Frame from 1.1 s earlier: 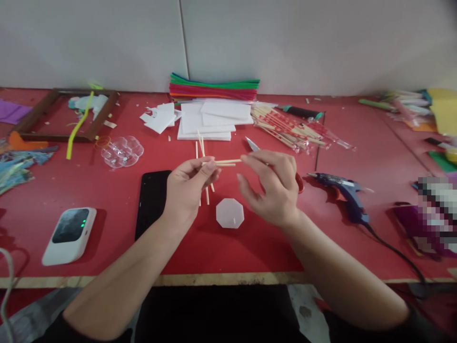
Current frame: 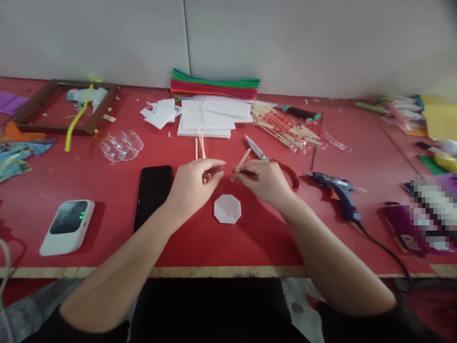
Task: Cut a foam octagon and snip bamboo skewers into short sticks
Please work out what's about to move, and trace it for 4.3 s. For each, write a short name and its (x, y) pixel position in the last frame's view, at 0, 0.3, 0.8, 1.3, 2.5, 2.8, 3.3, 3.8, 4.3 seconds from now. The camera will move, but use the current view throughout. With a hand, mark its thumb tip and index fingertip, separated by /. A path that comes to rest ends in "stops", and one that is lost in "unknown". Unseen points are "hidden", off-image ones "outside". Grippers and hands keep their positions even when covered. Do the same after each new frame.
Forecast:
scissors with red and yellow handles: (268, 161) (268, 161) (268, 161) (268, 161) (268, 161) (268, 161) (268, 161) (276, 164) (303, 176)
left hand: (221, 172)/(226, 164) (234, 177)/(238, 168) (238, 173)/(238, 169) (236, 177)/(239, 173) (237, 175)/(238, 172) (235, 176)/(238, 174) (234, 176)/(238, 175) stops
right hand: (236, 174)/(232, 179) (235, 177)/(233, 180) (234, 178)/(239, 183) (234, 179)/(237, 182) (233, 179)/(235, 160) (237, 180)/(234, 159) (264, 164)/(265, 160) (280, 175)/(281, 169) (293, 184)/(309, 174)

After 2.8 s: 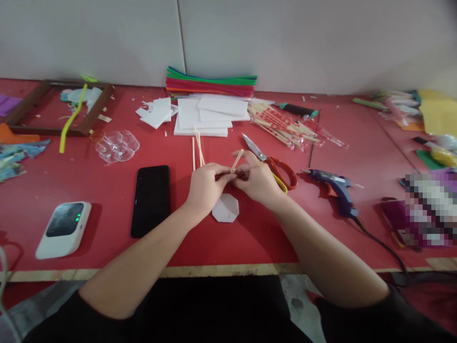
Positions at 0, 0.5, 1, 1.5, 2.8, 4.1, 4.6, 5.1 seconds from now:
scissors with red and yellow handles: (269, 163) (269, 163) (272, 162) (299, 173) (272, 179) (285, 202) (282, 203) (278, 196)
long bamboo skewer: (236, 162) (235, 161) (238, 165) (238, 165) (237, 157) (245, 181) (247, 181) (246, 177)
left hand: (232, 175)/(235, 173) (232, 174)/(235, 174) (233, 176)/(236, 175) (231, 177)/(236, 178) (231, 171)/(233, 172) (253, 200)/(244, 200) (250, 198)/(244, 197) (246, 196)/(243, 192)
right hand: (234, 179)/(231, 158) (261, 162)/(262, 158) (277, 173)/(278, 167) (290, 182)/(306, 171) (263, 186)/(276, 181) (270, 215)/(287, 214) (280, 206)/(288, 209) unknown

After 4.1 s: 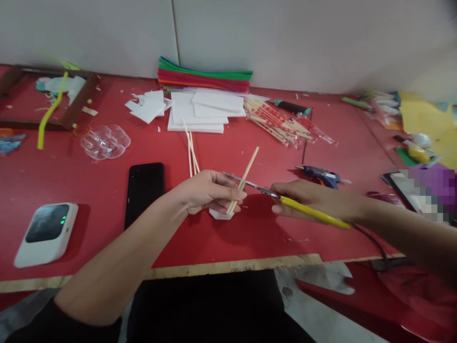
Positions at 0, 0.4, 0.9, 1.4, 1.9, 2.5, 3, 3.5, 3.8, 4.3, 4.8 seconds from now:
scissors with red and yellow handles: (284, 199) (280, 199) (276, 193) (273, 187) (269, 182) (289, 182) (289, 182) (289, 182) (289, 182) (289, 182) (270, 181)
short bamboo stick: (234, 200) (235, 198) (235, 194) (228, 176) (234, 169) hidden hidden hidden hidden hidden hidden
long bamboo skewer: (244, 178) (246, 178) (245, 174) (231, 153) (240, 154) (232, 158) (238, 162) (240, 162) (235, 165) stops
left hand: (252, 198)/(243, 198) (249, 195)/(243, 194) (245, 193)/(241, 190) (236, 173)/(232, 172) (237, 172)/(237, 171) (233, 174)/(232, 176) (232, 178)/(233, 175) (233, 176)/(236, 176) (230, 178)/(230, 182) (230, 177)/(229, 182) (232, 179)/(234, 179)
right hand: (269, 211)/(284, 210) (277, 202)/(284, 205) unknown

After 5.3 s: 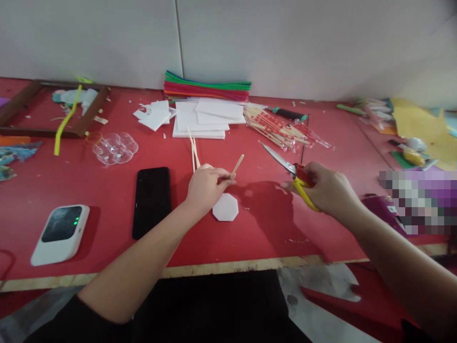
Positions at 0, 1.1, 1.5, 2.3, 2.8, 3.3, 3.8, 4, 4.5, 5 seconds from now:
scissors with red and yellow handles: (298, 177) (268, 181) (268, 181) (268, 179) (275, 184) (275, 185) (274, 188) (273, 190) (270, 188) (282, 189)
short bamboo stick: hidden hidden hidden hidden (237, 170) (238, 172) (251, 200) stops
long bamboo skewer: (236, 167) (239, 170) (239, 170) (242, 162) (248, 155) (248, 157) (247, 156) (247, 159) (249, 151) (266, 159)
left hand: (234, 181)/(234, 180) (233, 181)/(233, 177) (233, 182)/(232, 177) (236, 178)/(233, 176) (237, 174)/(236, 171) (239, 175)/(236, 173) (239, 173)/(235, 177) (236, 173)/(236, 179) (232, 171)/(235, 180) (243, 177)/(241, 194)
right hand: (282, 183)/(307, 181) (261, 188)/(267, 169) (259, 187)/(265, 169) (268, 183)/(272, 178) (269, 193)/(280, 194) (270, 194)/(280, 196) (270, 198)/(279, 203) (269, 198)/(279, 204) (268, 193)/(278, 192) (281, 195)/(285, 190)

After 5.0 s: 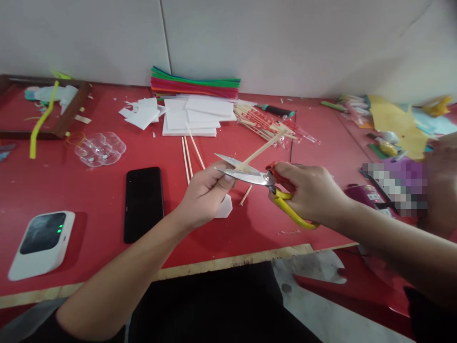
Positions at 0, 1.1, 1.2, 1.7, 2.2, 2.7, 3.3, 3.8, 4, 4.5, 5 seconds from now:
scissors with red and yellow handles: (273, 183) (264, 181) (265, 182) (277, 190) (279, 188) (272, 190) (278, 171) (252, 148) stops
long bamboo skewer: (256, 154) (240, 149) (242, 150) (263, 162) (265, 161) (254, 160) (196, 133) (226, 156) (223, 162) (228, 169) (228, 169)
left hand: (235, 173)/(233, 190) (225, 170)/(228, 183) (229, 172)/(228, 190) (243, 183)/(233, 206) (242, 181)/(241, 199) (238, 179)/(230, 202) (207, 148)/(208, 168) (210, 168)/(213, 170) (208, 173)/(213, 172) (212, 176)/(215, 181) (213, 177)/(217, 180)
right hand: (272, 188)/(276, 184) (266, 186)/(271, 182) (267, 188)/(272, 185) (280, 193)/(285, 189) (280, 193)/(285, 189) (272, 194)/(280, 194) (262, 180)/(276, 187) (259, 147)/(253, 139) (234, 167)/(224, 166) (240, 172)/(232, 180) (241, 173)/(232, 180)

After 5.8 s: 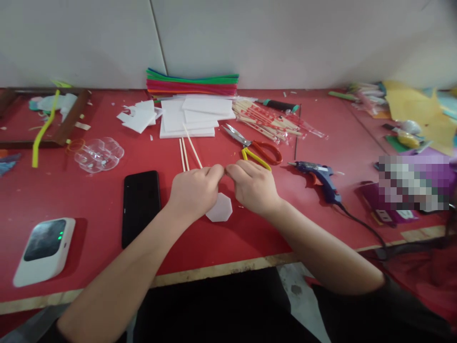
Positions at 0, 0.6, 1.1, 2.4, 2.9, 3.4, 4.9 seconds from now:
scissors with red and yellow handles: (251, 148) (251, 148) (251, 148) (251, 148) (251, 148) (253, 148) (255, 165)
long bamboo skewer: (225, 170) (244, 168) (236, 164) (251, 168) (261, 177) (269, 184) hidden
short bamboo stick piece: hidden (223, 169) (213, 159) (208, 167) (209, 164) (216, 162) (216, 160)
left hand: (210, 178)/(214, 181) (225, 169)/(237, 172) (217, 161)/(230, 163) (209, 158)/(214, 158) (207, 157)/(209, 158) (211, 156)/(209, 156) (212, 163)/(215, 154)
right hand: (239, 173)/(228, 179) (243, 167)/(237, 164) (237, 166)/(229, 160) (248, 159)/(244, 153) (259, 170)/(259, 162) (257, 162)/(256, 154) (241, 170)/(268, 159)

